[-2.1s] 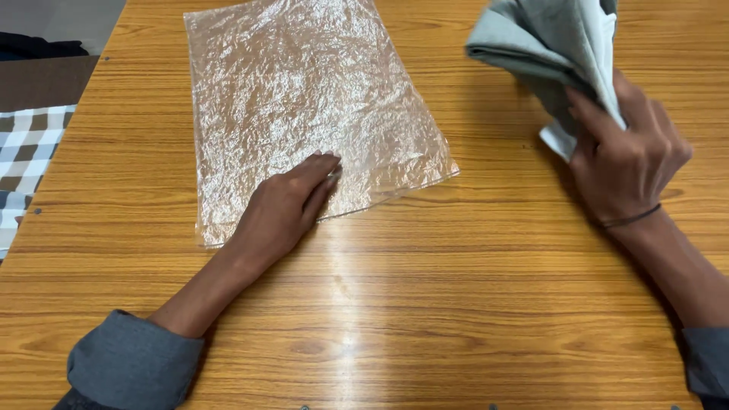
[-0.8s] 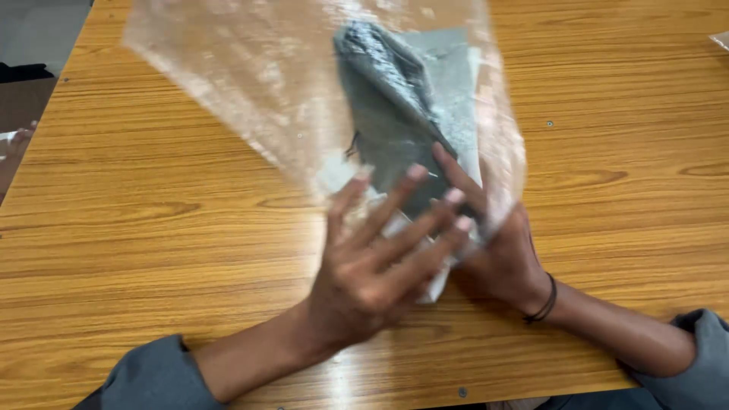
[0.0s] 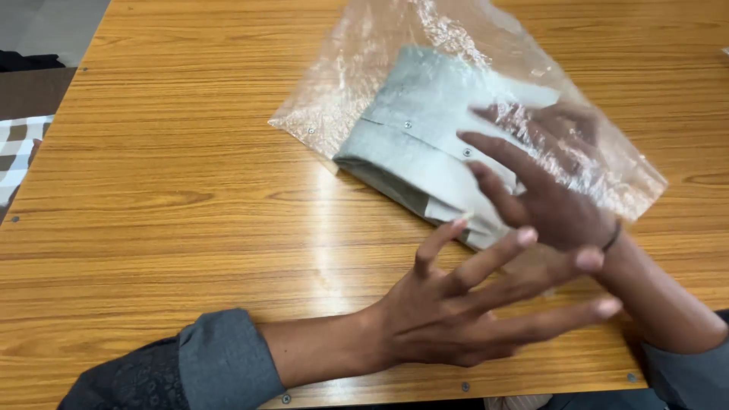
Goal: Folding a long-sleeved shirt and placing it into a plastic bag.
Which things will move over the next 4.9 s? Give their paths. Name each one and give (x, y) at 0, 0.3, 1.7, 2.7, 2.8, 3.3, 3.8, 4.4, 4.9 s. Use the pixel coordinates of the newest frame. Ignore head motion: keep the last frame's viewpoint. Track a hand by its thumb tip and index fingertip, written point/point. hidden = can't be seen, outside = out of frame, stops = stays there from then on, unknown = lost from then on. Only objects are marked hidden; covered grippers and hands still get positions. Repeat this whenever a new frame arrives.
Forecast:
folded grey-green shirt with white collar: (444, 137) (448, 136) (436, 73) (415, 125) (418, 129) (419, 142) (428, 106) (403, 215) (409, 216)
clear plastic bag: (467, 125) (477, 126) (422, 117) (404, 125) (407, 127) (399, 141) (409, 104) (396, 217) (400, 215)
left hand: (544, 340)/(577, 281) (475, 341)/(492, 292) (272, 147)/(289, 123) (304, 147)/(298, 158) (305, 153)/(295, 162) (306, 169)/(284, 140) (297, 160)/(292, 151) (318, 185)/(324, 157) (380, 275)/(395, 201)
right hand: (475, 167)/(475, 127) (450, 191)/(440, 147) (572, 129)/(551, 109) (517, 174)/(513, 171) (514, 168)/(508, 152) (509, 187)/(528, 127) (516, 184)/(516, 178) (509, 170)/(492, 163) (456, 261)/(437, 191)

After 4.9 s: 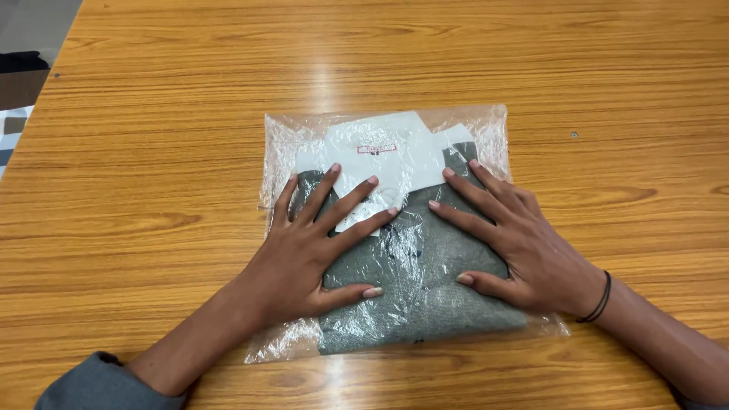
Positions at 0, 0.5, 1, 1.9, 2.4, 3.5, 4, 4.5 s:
clear plastic bag: (399, 232) (399, 232) (399, 232) (399, 232) (399, 232) (399, 232) (399, 232) (407, 246)
right hand: (459, 280)/(437, 205) (457, 280)/(434, 210) (457, 281)/(434, 211) (453, 278)/(430, 210) (454, 278)/(432, 210) (456, 280)/(433, 211) (456, 278)/(434, 210) (500, 223)/(491, 171)

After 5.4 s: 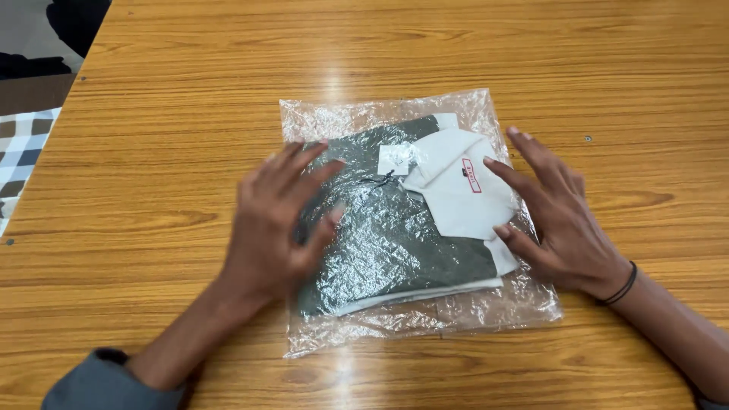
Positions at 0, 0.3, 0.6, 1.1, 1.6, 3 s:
folded grey-green shirt with white collar: (401, 216) (402, 219) (402, 219) (405, 239) stops
clear plastic bag: (403, 219) (405, 221) (405, 221) (409, 244) stops
left hand: (343, 213)/(334, 165) (380, 269)/(379, 200) (379, 266)/(381, 200) (403, 321)/(414, 245) (408, 336)/(428, 264) (407, 335)/(429, 264)
right hand: (499, 222)/(494, 166) (485, 262)/(453, 205) (483, 259)/(454, 205) (497, 278)/(470, 232) (500, 225)/(494, 160) (509, 231)/(501, 155)

